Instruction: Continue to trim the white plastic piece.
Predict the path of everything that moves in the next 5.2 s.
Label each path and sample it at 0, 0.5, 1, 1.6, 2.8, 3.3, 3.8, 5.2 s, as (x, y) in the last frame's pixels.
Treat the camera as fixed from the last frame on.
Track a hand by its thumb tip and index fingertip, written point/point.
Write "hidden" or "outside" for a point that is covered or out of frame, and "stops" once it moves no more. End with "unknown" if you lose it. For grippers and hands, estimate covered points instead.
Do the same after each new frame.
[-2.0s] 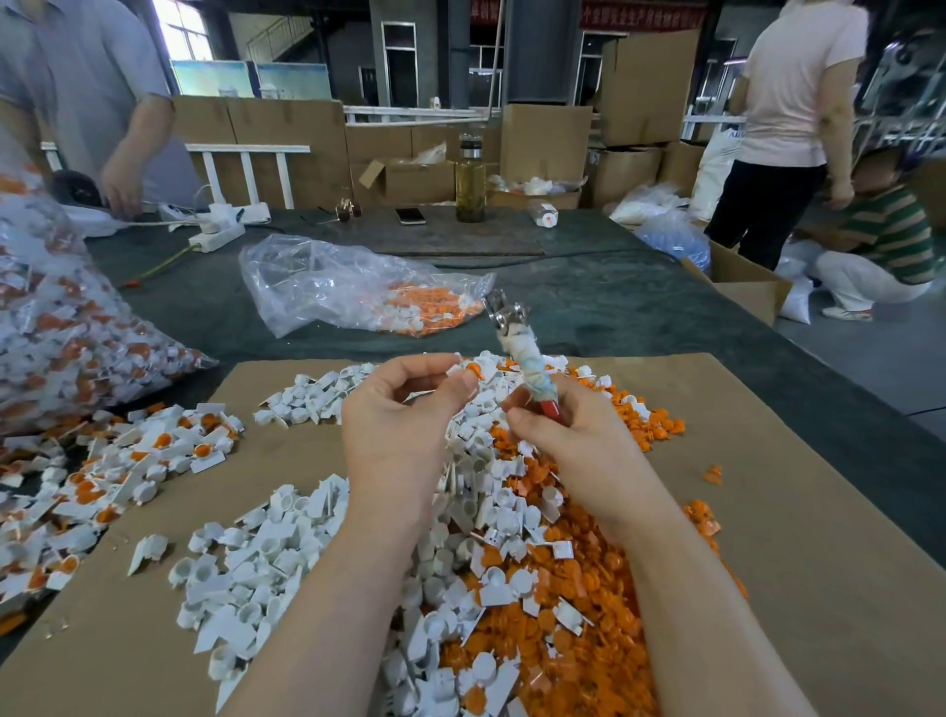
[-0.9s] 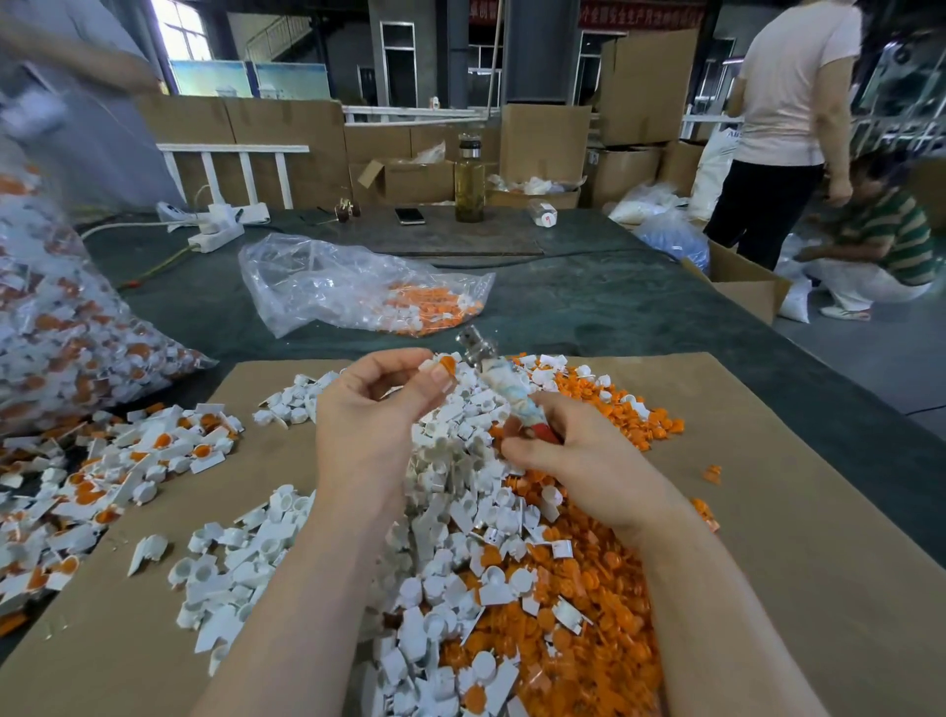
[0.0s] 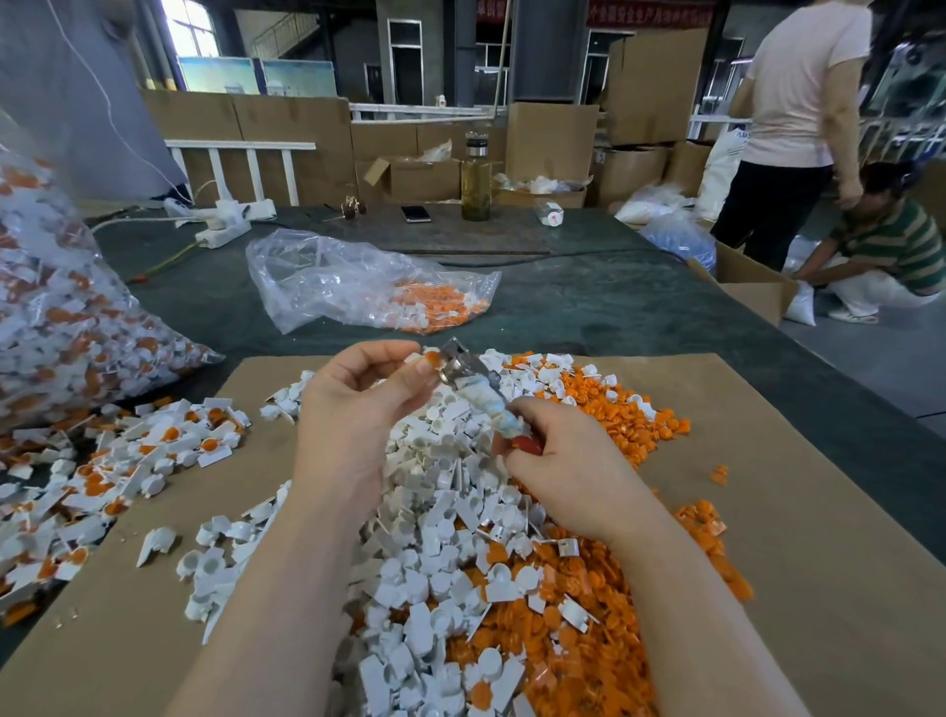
metal pliers with taped red handles: (485, 396) (565, 381) (535, 418) (543, 374) (554, 339) (540, 343) (536, 342) (508, 401)
white plastic piece with orange insert: (426, 359) (240, 419) hidden hidden hidden hidden hidden hidden
small white plastic piece: hidden hidden hidden hidden (498, 389) (500, 383) (502, 383) (449, 365)
small orange plastic insert: hidden hidden hidden hidden (513, 384) (515, 382) (515, 382) (461, 364)
left hand: (432, 366)/(416, 349) (215, 433)/(225, 412) (278, 427)/(233, 406) (371, 424)/(367, 438) (510, 398)/(500, 396) (508, 393)/(503, 391) (510, 394)/(505, 390) (456, 368)/(456, 370)
right hand: (500, 441)/(498, 450) (571, 415)/(581, 445) (520, 468)/(548, 464) (543, 417)/(544, 432) (517, 379)/(524, 379) (514, 382)/(532, 393) (511, 387)/(533, 395) (505, 463)/(501, 464)

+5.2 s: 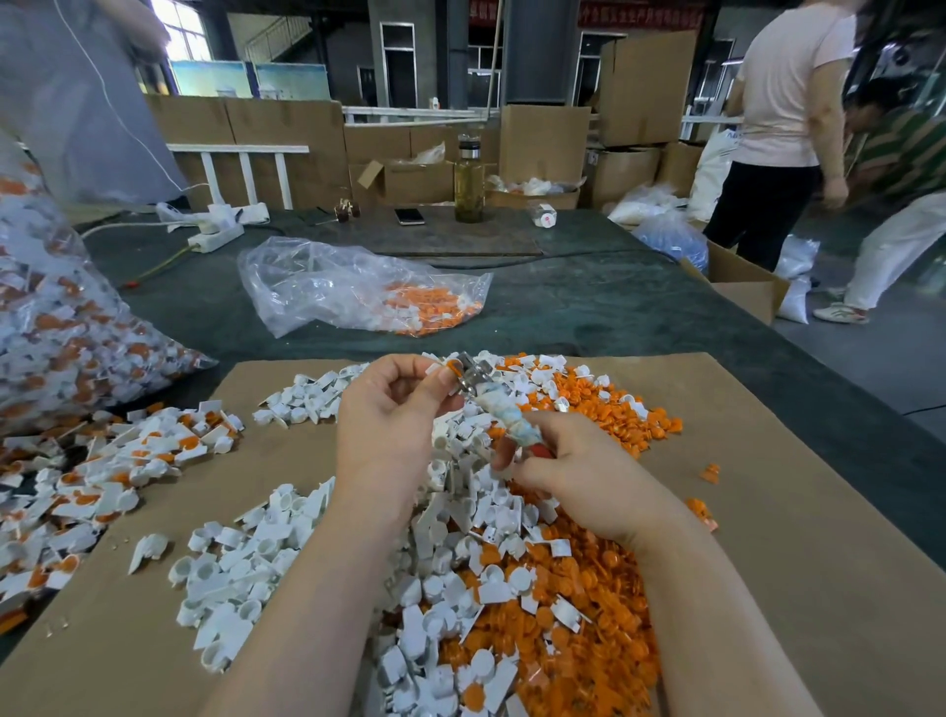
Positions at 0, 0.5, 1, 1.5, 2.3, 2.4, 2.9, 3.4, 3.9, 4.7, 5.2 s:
metal pliers with taped red handles: (500, 404) (496, 400) (552, 386) (524, 414) (539, 402) (525, 419) (514, 404) (531, 361) (548, 340) (540, 343) (518, 348)
small white plastic piece: (440, 368) (390, 375) hidden hidden hidden hidden hidden hidden hidden hidden hidden
small orange plastic insert: (452, 367) (387, 360) hidden hidden hidden hidden hidden hidden hidden hidden hidden
small white plastic piece: hidden hidden hidden hidden hidden hidden (420, 408) (431, 388) (479, 381) (499, 380) (484, 384)
left hand: (448, 371)/(448, 372) (387, 375)/(390, 371) unknown
right hand: (498, 465)/(493, 465) (502, 447)/(511, 455) (555, 427)/(567, 446) (524, 446)/(545, 459) (539, 442)/(558, 459) (522, 458)/(541, 469) (520, 446)/(535, 460) (519, 402)/(520, 407) (512, 377)/(524, 385) (511, 381)/(523, 379) (505, 399)/(512, 408)

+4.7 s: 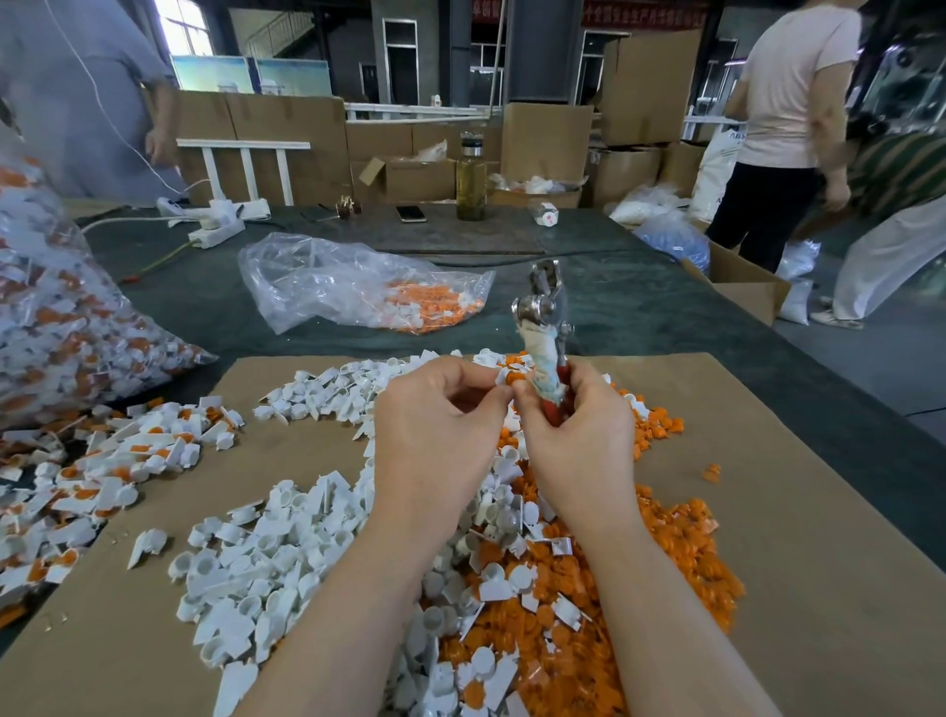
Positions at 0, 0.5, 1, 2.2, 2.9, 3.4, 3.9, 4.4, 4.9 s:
metal pliers with taped red handles: (542, 340) (520, 345) (518, 385) (504, 397) (529, 407) (514, 433) (532, 384) (535, 372) (535, 360)
small white plastic piece: (501, 377) (486, 381) (450, 361) (399, 370) hidden hidden hidden hidden hidden
small orange plastic insert: (516, 377) (501, 381) (465, 361) (395, 357) hidden hidden hidden hidden hidden
left hand: (509, 382)/(512, 377) (503, 377)/(494, 384) (459, 363)/(454, 366) (395, 370)/(399, 368) unknown
right hand: (512, 379)/(525, 376) (507, 397)/(514, 405) (504, 451)/(510, 440) (504, 450)/(508, 454) (545, 441)/(561, 457) (535, 463)/(542, 464) (524, 421)/(530, 423) (526, 408)/(530, 404) (520, 400)/(527, 409)

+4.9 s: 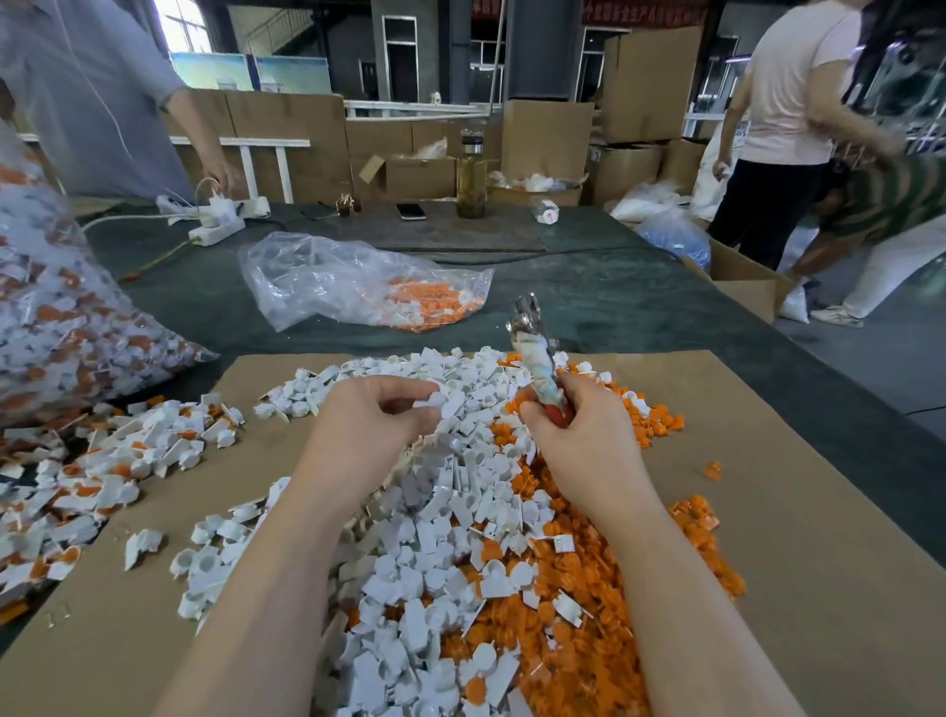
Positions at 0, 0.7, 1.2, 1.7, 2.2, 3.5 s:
small white plastic piece: (430, 402) (481, 383) (492, 376) (498, 382) (477, 380) (474, 371)
small orange plastic insert: hidden (514, 381) (508, 379) (511, 382) (489, 381) (487, 374)
left hand: (439, 406)/(439, 387) (488, 381)/(476, 385) (502, 385)/(495, 384) (504, 389)/(508, 388) (485, 376)/(476, 382) (482, 375)/(475, 375)
right hand: (522, 397)/(529, 406) (506, 384)/(519, 391) (505, 386)/(526, 393) (504, 383)/(526, 400) (508, 408)/(505, 400) (514, 391)/(518, 396)

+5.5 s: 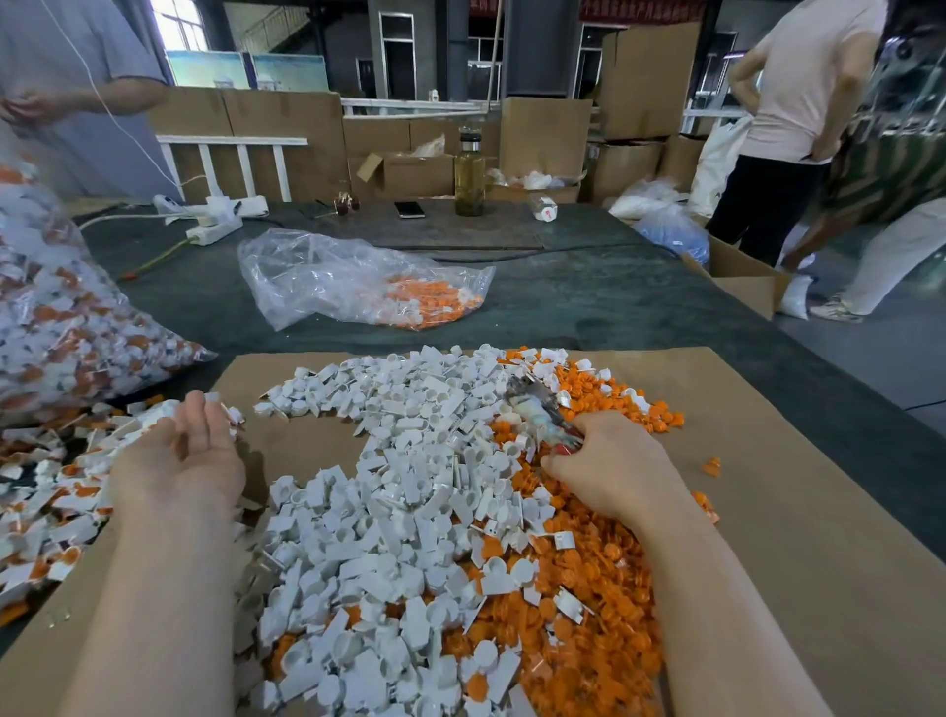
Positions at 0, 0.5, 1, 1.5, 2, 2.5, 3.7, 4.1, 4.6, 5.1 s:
metal pliers with taped red handles: (542, 415) (526, 430) (526, 426) (562, 339) (561, 333) (554, 335) (547, 336) (542, 339) (522, 345) (516, 378)
small white plastic piece: hidden hidden hidden (465, 363) (491, 382) (505, 377) (498, 370) (496, 371) (480, 374) (459, 354)
small orange plastic insert: hidden hidden hidden hidden (515, 378) (518, 371) (513, 369) (509, 370) (493, 374) (472, 357)
right hand: (544, 453)/(563, 458) (533, 469)/(557, 468) (540, 455)/(557, 464) (533, 374)/(546, 410) (525, 370)/(523, 368) (522, 372)/(533, 373) (513, 375)/(530, 377) (507, 376)/(523, 377) (506, 397)/(506, 390) (503, 436)/(514, 432)

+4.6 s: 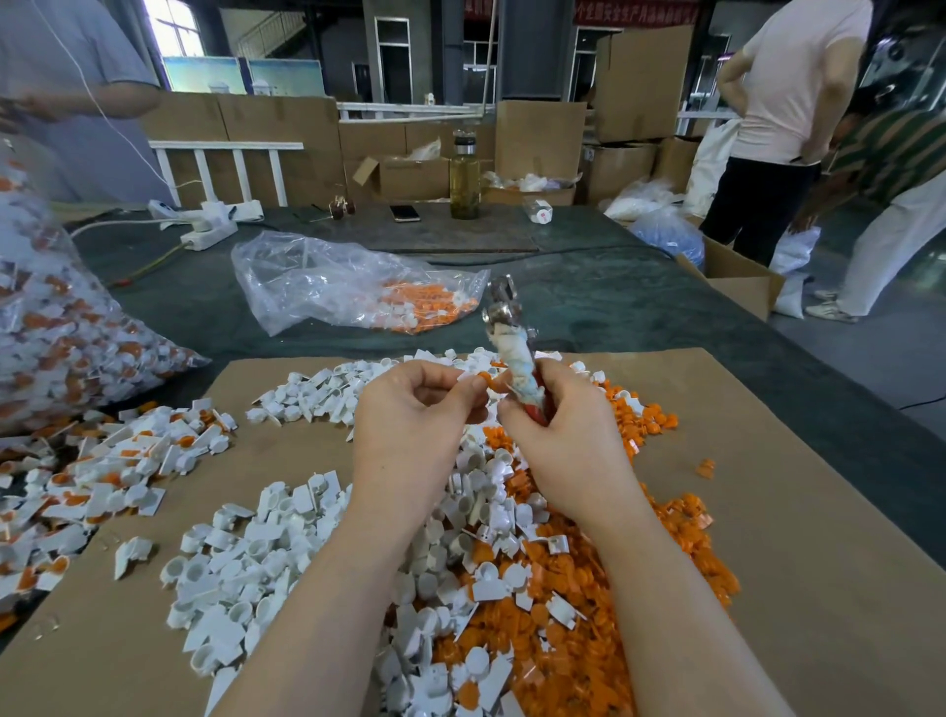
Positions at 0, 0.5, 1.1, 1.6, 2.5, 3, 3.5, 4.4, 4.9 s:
metal pliers with taped red handles: (513, 347) (508, 381) (513, 353) (507, 387) (500, 397) (558, 395) (525, 424) (548, 379) (533, 347)
small white plastic piece: (471, 377) (450, 358) (479, 387) (440, 363) (377, 372) hidden hidden hidden hidden
small orange plastic insert: (485, 377) (463, 361) (492, 389) (453, 362) (374, 360) hidden hidden hidden hidden
left hand: (480, 375)/(476, 383) (452, 363)/(452, 368) (484, 382)/(480, 394) (444, 366)/(444, 369) (376, 372)/(380, 371) unknown
right hand: (498, 400)/(497, 393) (495, 439)/(506, 435) (492, 393)/(500, 387) (492, 445)/(494, 434) (494, 440)/(502, 443) (566, 435)/(573, 446) (542, 456)/(551, 456) (526, 412)/(546, 421) (498, 390)/(510, 382)

